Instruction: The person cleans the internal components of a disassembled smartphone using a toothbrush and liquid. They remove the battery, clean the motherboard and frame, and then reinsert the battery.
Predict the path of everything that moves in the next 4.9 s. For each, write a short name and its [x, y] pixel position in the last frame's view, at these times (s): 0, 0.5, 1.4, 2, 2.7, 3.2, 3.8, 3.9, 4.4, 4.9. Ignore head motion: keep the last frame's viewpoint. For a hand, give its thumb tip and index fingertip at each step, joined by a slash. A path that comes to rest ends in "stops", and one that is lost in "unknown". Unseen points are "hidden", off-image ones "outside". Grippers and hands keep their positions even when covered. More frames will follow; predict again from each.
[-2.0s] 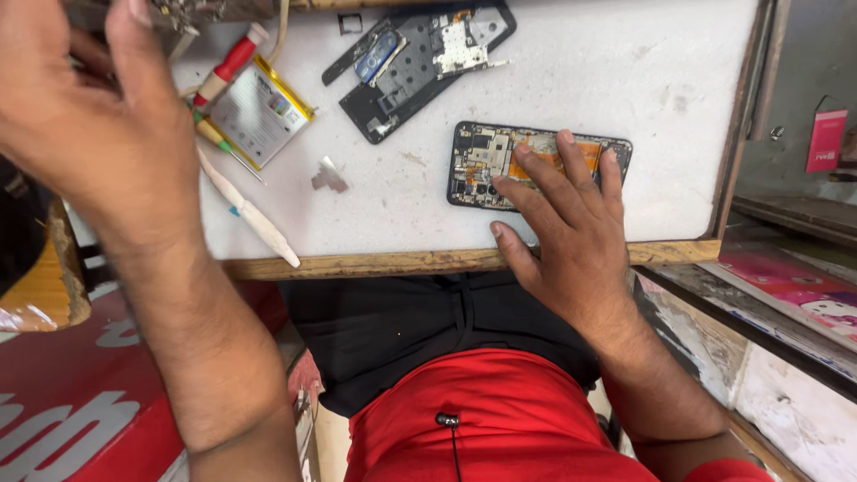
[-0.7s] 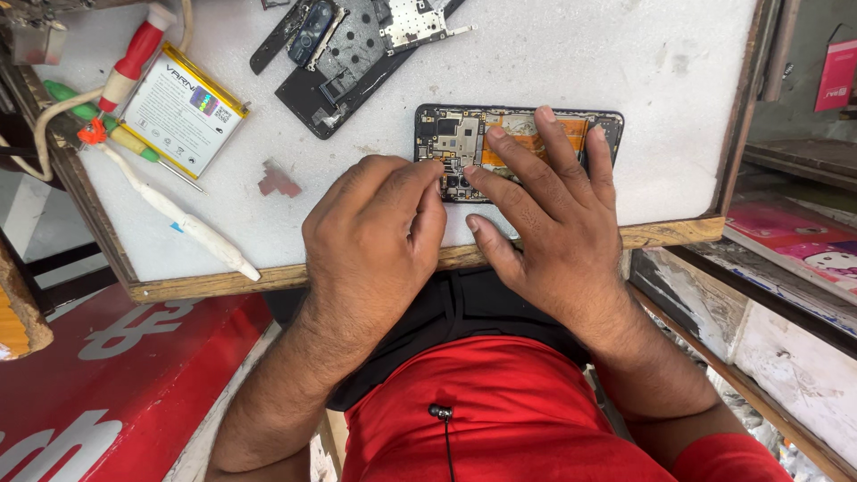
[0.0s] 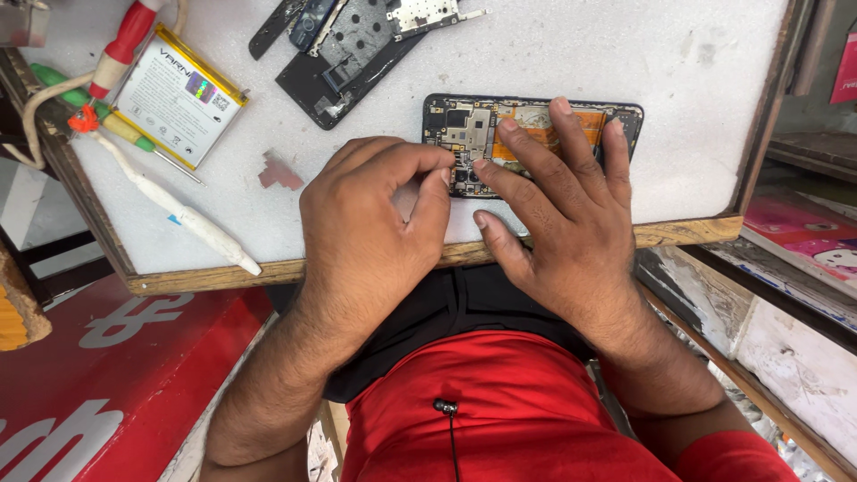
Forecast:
left hand: [437, 174]/[440, 161] [431, 175]/[435, 162] [435, 169]/[434, 158] [412, 174]/[416, 151] [421, 175]/[420, 154] [418, 167]/[418, 156] [418, 168]/[417, 162] [417, 172]/[416, 164] [448, 173]/[440, 163] [449, 175]/[445, 167]

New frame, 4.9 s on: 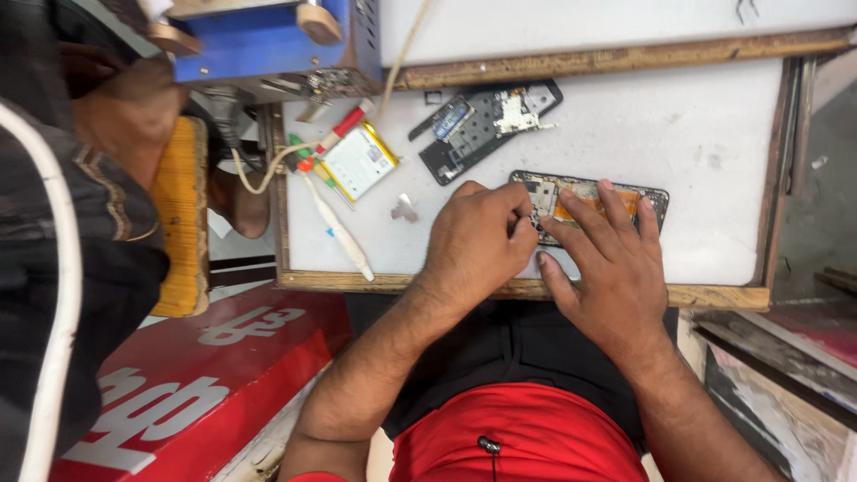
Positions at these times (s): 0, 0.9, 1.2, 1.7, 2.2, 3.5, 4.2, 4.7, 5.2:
left hand: [525, 222]/[523, 216] [532, 216]/[534, 204] [531, 216]/[544, 203] [518, 224]/[544, 210] [531, 211]/[535, 198] [537, 216]/[536, 208] [524, 218]/[541, 208] [503, 224]/[513, 211] [414, 312]/[408, 297]

